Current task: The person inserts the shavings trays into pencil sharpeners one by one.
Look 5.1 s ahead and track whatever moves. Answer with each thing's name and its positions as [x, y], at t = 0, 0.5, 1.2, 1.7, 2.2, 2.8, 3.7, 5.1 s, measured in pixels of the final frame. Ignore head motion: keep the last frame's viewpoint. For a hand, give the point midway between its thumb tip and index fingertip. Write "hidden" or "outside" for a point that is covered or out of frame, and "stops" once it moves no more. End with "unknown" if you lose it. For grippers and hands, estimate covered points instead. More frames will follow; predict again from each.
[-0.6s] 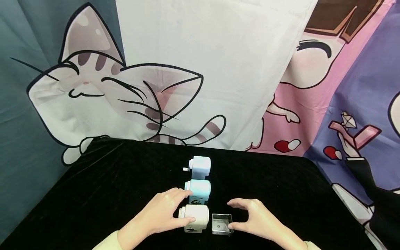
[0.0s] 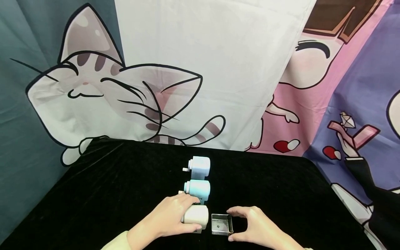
clear plastic shavings tray: [221, 224] [221, 224] [221, 224] [221, 224] [221, 224] [220, 224] [218, 224] [213, 223]
right hand: [228, 226] [226, 226] [225, 226] [224, 227] [224, 227] [223, 227] [220, 227] [214, 226]

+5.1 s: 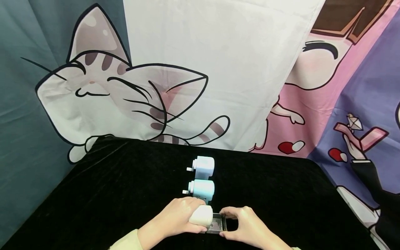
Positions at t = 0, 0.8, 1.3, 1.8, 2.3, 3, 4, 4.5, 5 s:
right hand: [218, 226] [215, 224] [213, 224] [210, 224] [209, 224] [211, 223] [206, 224] [205, 224] [203, 224]

